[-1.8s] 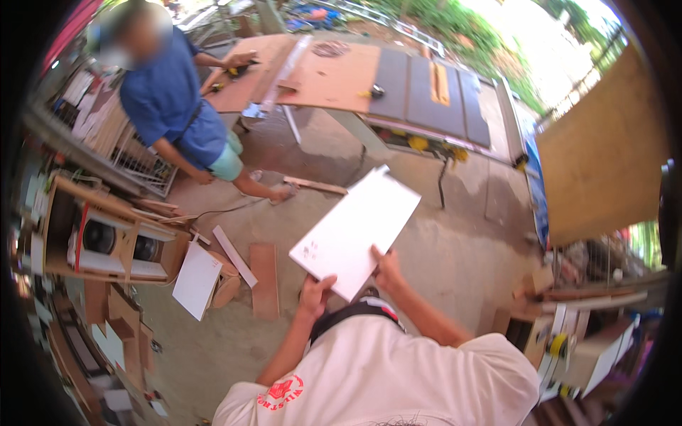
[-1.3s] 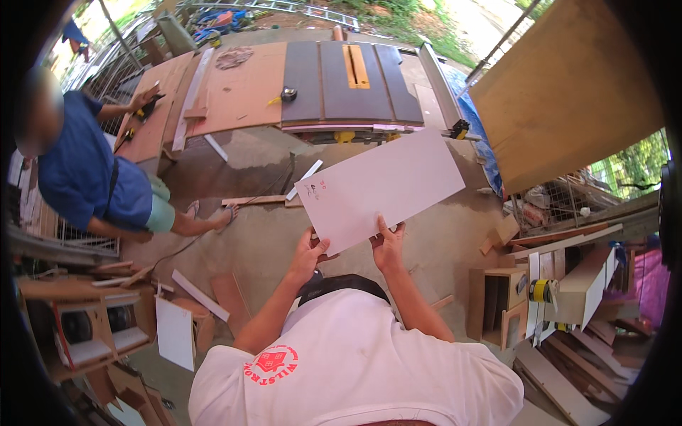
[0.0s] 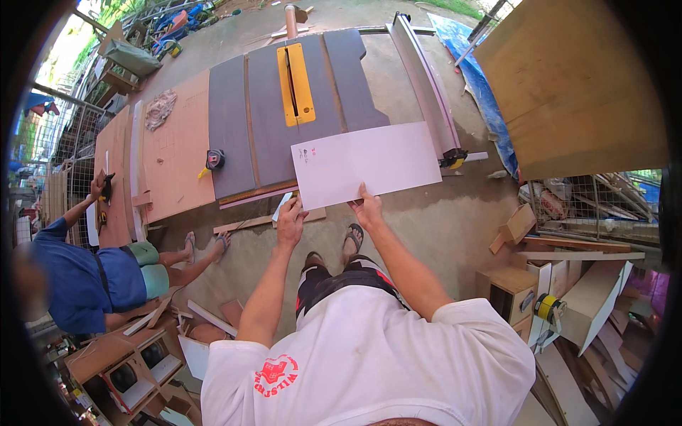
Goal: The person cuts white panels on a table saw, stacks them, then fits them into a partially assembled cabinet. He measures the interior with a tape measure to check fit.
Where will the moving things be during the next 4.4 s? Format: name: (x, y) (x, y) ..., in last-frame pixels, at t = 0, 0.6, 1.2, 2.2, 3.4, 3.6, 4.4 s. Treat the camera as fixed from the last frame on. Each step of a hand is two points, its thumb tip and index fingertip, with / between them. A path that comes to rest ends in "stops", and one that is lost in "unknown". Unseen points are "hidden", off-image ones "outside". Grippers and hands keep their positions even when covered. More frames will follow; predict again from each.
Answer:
white rectangular panel with red and black marks: (365, 164) (363, 164) (360, 144) (354, 120) (348, 97) (348, 94) (346, 82)
left hand: (306, 213)/(302, 196) (305, 209)/(303, 194) (303, 189)/(302, 175) (296, 163)/(295, 152) (292, 140)/(293, 133) (291, 135)/(292, 129) (287, 121)/(288, 112)
right hand: (361, 184)/(359, 182) (373, 201)/(362, 162) (366, 182)/(357, 142) (358, 155)/(351, 117) (352, 132)/(345, 95) unknown

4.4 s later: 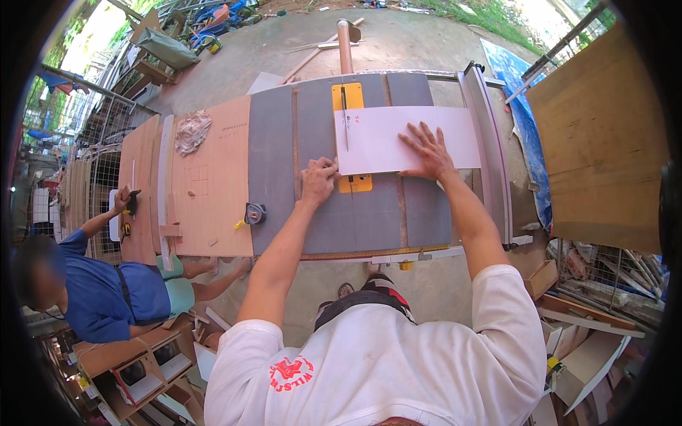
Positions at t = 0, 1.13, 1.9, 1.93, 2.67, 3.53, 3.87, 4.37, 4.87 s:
white rectangular panel with red and black marks: (408, 140) (407, 110) (398, 71) (395, 70) (384, 60) (449, 89) (369, 234) (296, 394) outside
thin white offcut strip: (341, 143) (340, 113) hidden hidden hidden hidden hidden hidden hidden
left hand: (337, 175)/(339, 164) (332, 142)/(332, 130) (324, 248)/(309, 232) (323, 246)/(308, 230) (280, 244)/(292, 235) (295, 233)/(305, 230) (339, 292)/(337, 291) (432, 394)/(437, 391) (396, 412)/(398, 401)

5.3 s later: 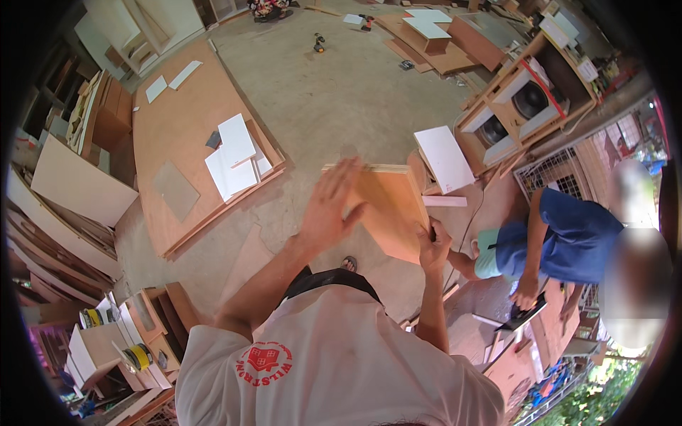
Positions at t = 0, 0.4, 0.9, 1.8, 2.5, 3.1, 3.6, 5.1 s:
white rectangular panel with red and black marks: (386, 208) (371, 164) (340, 104) (285, 75) (241, 131) (240, 148) (243, 149) (238, 169)
stack of narrow white panels: (237, 152) (237, 152) (237, 152) (237, 152) (237, 152) (237, 152) (237, 152) (222, 178)
left hand: (365, 204)/(359, 161) (328, 151)/(321, 128) (294, 86)/(299, 97) (254, 128)/(273, 124) (246, 149)/(248, 154) (250, 164)/(253, 176) (247, 159)/(255, 176) (243, 188)/(253, 197)
right hand: (415, 224)/(421, 220) (404, 178)/(411, 173) (367, 104)/(375, 106) (293, 72)/(287, 70) (251, 115)/(247, 113) (231, 126)/(232, 120) (232, 131)/(238, 128) (222, 152)/(229, 149)

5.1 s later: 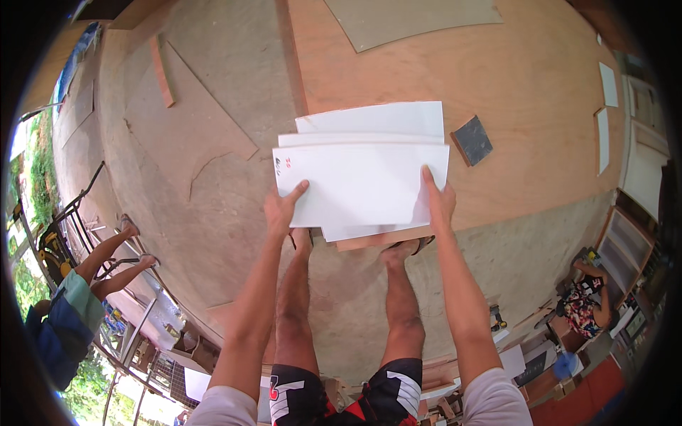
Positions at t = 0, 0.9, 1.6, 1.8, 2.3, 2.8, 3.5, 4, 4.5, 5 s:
white rectangular panel with red and black marks: (360, 184) (344, 58) (368, 176) (365, 173) (372, 188) (406, 246) (590, 359) (630, 324) hidden hidden
stack of narrow white panels: (360, 140) (349, 95) (352, 60) (352, 60) (352, 60) (352, 60) (352, 60) (352, 60) hidden hidden
left hand: (306, 183)/(291, 185) (290, 80)/(271, 80) (322, 206)/(299, 195) (314, 191)/(308, 192) (317, 200)/(307, 198) (333, 274)/(313, 245) (598, 362)/(609, 322) (642, 295)/(641, 261) unknown
right hand: (426, 168)/(431, 173) (398, 60)/(430, 56) (421, 180)/(444, 179) (416, 174)/(435, 177) (432, 182)/(440, 191) (470, 263)/(457, 262) (570, 385)/(568, 374) (615, 366)/(607, 358) unknown

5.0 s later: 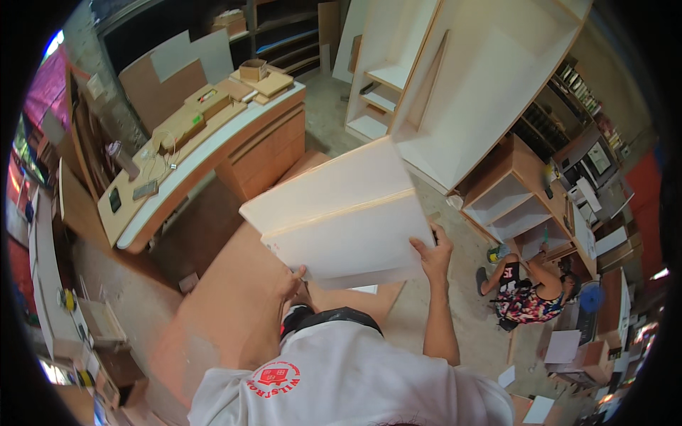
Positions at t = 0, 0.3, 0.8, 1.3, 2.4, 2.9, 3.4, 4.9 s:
white rectangular panel with red and black marks: (346, 236) (320, 159) (341, 108) (364, 74) (368, 99) (373, 96) (374, 103) (381, 98)
left hand: (305, 266)/(298, 250) (283, 206)/(284, 201) (301, 147)/(298, 148) (345, 119)/(341, 122) (357, 129)/(359, 134) (365, 125)/(367, 130) (369, 118)/(370, 124) (383, 101)/(383, 105)
right hand: (408, 238)/(423, 226) (353, 164)/(371, 148) (361, 107)/(370, 98) (380, 71)/(386, 72) (380, 100)/(386, 105) (384, 96)/(389, 95) (380, 102)/(383, 103) (331, 217)/(316, 233)

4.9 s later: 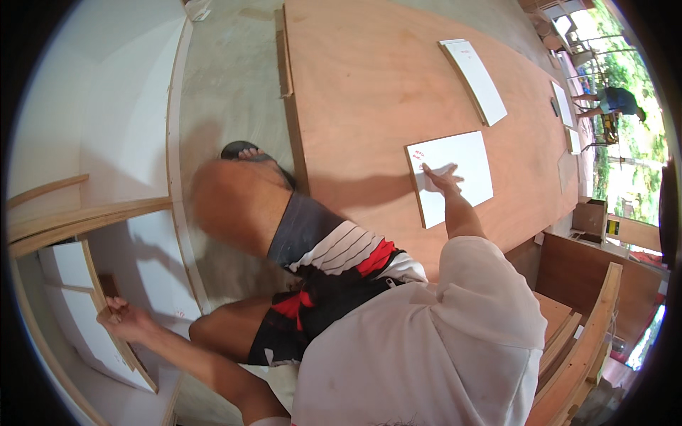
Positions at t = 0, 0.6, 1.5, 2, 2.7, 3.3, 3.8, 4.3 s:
white rectangular panel with red and black marks: (94, 328) (106, 336) (81, 309) (72, 298) (91, 331) stops
squarish white panel with red writing: (451, 177) (451, 174) (417, 167) (384, 178) (368, 168) (337, 194) stops
left hand: (96, 313)/(101, 302) (117, 308)/(117, 299) (119, 332)/(119, 298) (116, 329)/(116, 293) (117, 321)/(111, 284) (153, 111)/(154, 121) (215, 191)/(205, 188) (220, 243)/(209, 222)
right hand: (422, 165)/(457, 165) (387, 163)/(387, 160) (403, 157)/(434, 127) (383, 174)/(422, 166) (386, 190)/(395, 174) (384, 191)/(387, 181) (388, 193)/(399, 179) (405, 216)/(415, 211)

